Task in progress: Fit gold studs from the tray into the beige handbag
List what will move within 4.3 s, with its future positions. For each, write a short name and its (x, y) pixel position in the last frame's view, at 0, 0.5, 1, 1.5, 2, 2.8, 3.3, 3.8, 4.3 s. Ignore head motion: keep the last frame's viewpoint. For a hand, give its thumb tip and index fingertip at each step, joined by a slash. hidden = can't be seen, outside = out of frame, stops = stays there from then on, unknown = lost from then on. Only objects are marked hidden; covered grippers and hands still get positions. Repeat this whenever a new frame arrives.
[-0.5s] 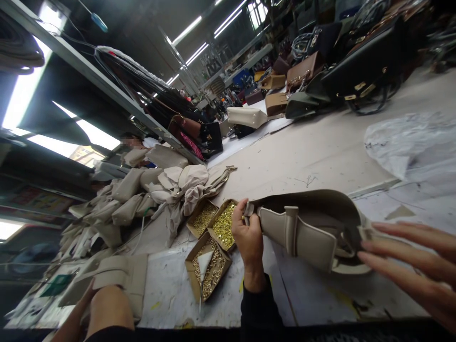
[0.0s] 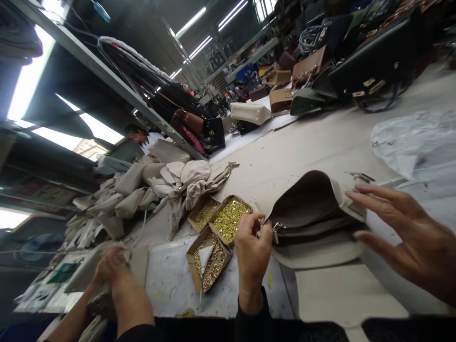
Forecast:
beige handbag: (317, 237) (313, 249) (274, 290) (277, 290) (280, 285) (279, 281) (268, 295) (263, 305) (275, 298)
left hand: (266, 223)/(266, 220) (267, 268)/(255, 296) (251, 328)/outside (256, 255)/(262, 247) (271, 244)/(277, 226) (276, 236)/(280, 223) (251, 235)/(254, 243) (248, 231)/(255, 238) (247, 231)/(254, 242)
right hand: (361, 234)/(348, 197) (304, 177)/(297, 174) (252, 235)/(236, 213) (263, 220)/(257, 206) (268, 223)/(260, 210) (269, 227)/(259, 213) (269, 230)/(259, 214) (278, 240)/(260, 224) (322, 279)/(331, 285)

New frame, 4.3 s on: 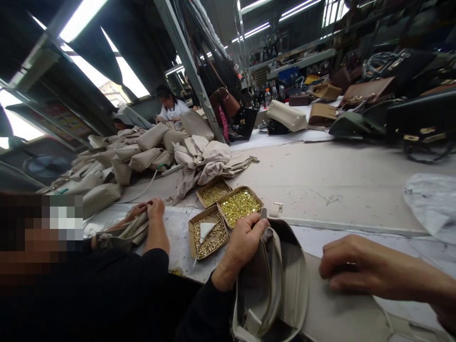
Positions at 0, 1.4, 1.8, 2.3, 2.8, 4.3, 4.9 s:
beige handbag: (279, 283) (275, 281) (269, 281) (279, 274) (262, 249) (235, 242) (240, 238)
left hand: (267, 220)/(268, 232) (258, 223)/(263, 230) (259, 231)/(264, 237) (257, 230)/(265, 235) (255, 233)/(268, 234) (234, 227)/(236, 217) (243, 230)/(243, 220)
right hand: (330, 283)/(335, 290) (261, 218)/(255, 216) (257, 207)/(259, 210) (261, 197)/(258, 197) (222, 194)/(223, 191) (222, 198)/(223, 194) (217, 190)/(219, 190)

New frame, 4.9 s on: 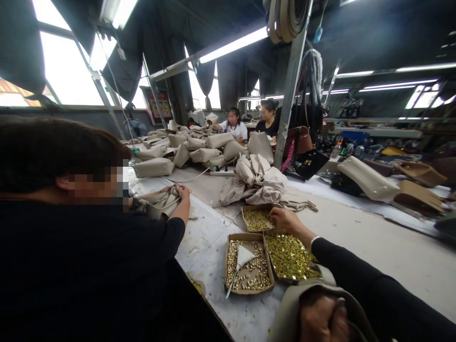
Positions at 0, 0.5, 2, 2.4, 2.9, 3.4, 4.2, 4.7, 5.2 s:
beige handbag: (328, 306) outside outside outside outside outside outside outside outside
small gold stud: hidden hidden outside outside outside (394, 322) (343, 293) (330, 292) (329, 295)
left hand: (339, 299)/(334, 282) (338, 312)/(345, 317) outside outside outside (405, 341)/(386, 321) (348, 301)/(343, 299) (332, 301)/(327, 300) (335, 304)/(327, 299)
right hand: (270, 216)/(272, 217) (336, 296)/(333, 306) outside outside outside unknown

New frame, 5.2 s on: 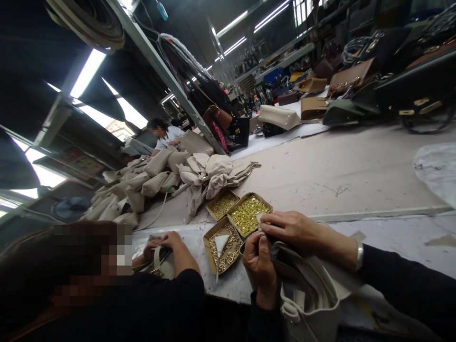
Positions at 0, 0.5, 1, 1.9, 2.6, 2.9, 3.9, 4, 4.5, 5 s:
beige handbag: (301, 287) (300, 286) (297, 282) (298, 280) (298, 280) (299, 279) (298, 275) stops
small gold stud: (260, 234) (268, 231) (266, 225) (266, 227) (265, 227) hidden hidden hidden hidden (272, 231)
left hand: (261, 238)/(262, 236) (266, 233)/(269, 233) (267, 230)/(268, 226) (268, 232)/(267, 229) (268, 234)/(266, 229) (268, 232)/(268, 229) (269, 230)/(271, 228) (268, 231)/(271, 230) (268, 234)/(269, 231) (270, 236)/(271, 233)
right hand: (272, 233)/(263, 230) (263, 218)/(258, 216) (264, 217)/(261, 218) (264, 217)/(265, 219) stops

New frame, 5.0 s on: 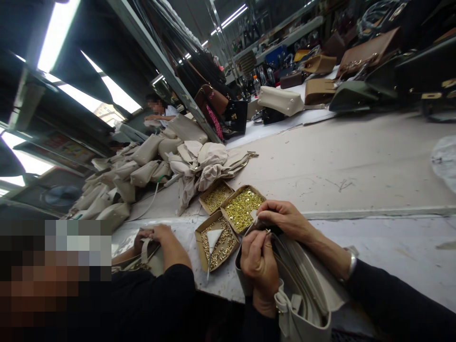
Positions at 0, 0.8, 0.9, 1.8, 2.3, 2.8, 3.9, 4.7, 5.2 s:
left hand: (266, 237)/(267, 234) (263, 236)/(263, 233) (262, 235)/(263, 232) (262, 234)/(261, 232) (260, 234)/(260, 233) (260, 235)/(260, 232) (259, 234)/(260, 234) (256, 233)/(258, 233) (255, 232)/(255, 231)
right hand: (259, 215)/(260, 218) (259, 218)/(259, 221) (259, 218)/(259, 221) (260, 218)/(260, 221) (259, 220)/(259, 222) (260, 220)/(260, 222) (259, 221)/(260, 222) (263, 233)/(261, 217) (266, 227)/(264, 223)

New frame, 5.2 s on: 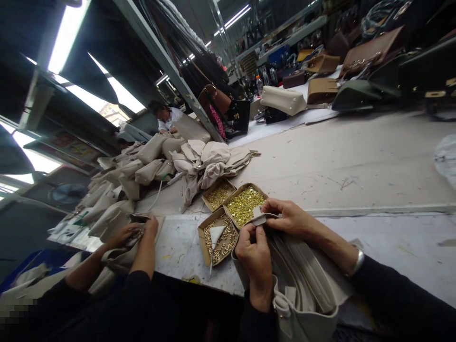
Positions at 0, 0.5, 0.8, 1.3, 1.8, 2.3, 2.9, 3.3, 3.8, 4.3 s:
beige handbag: (298, 280) (295, 281) (296, 281) (291, 284) (288, 286) (286, 285) (285, 281) (284, 284) stops
left hand: (257, 227)/(257, 226) (256, 227)/(256, 224) (256, 227)/(257, 226) (253, 226)/(255, 225) (251, 221)/(256, 216) (253, 220)/(256, 217) (254, 221)/(256, 220) (257, 217)/(256, 218) (259, 221)/(257, 214) (257, 222)/(256, 216)
right hand: (268, 223)/(265, 219) (268, 222)/(265, 217) (264, 221)/(265, 217) (265, 219)/(261, 218) (262, 217)/(259, 214) (265, 215)/(261, 211) (266, 217)/(261, 214) (269, 215)/(262, 214) (264, 213)/(260, 215) (263, 214)/(258, 213)

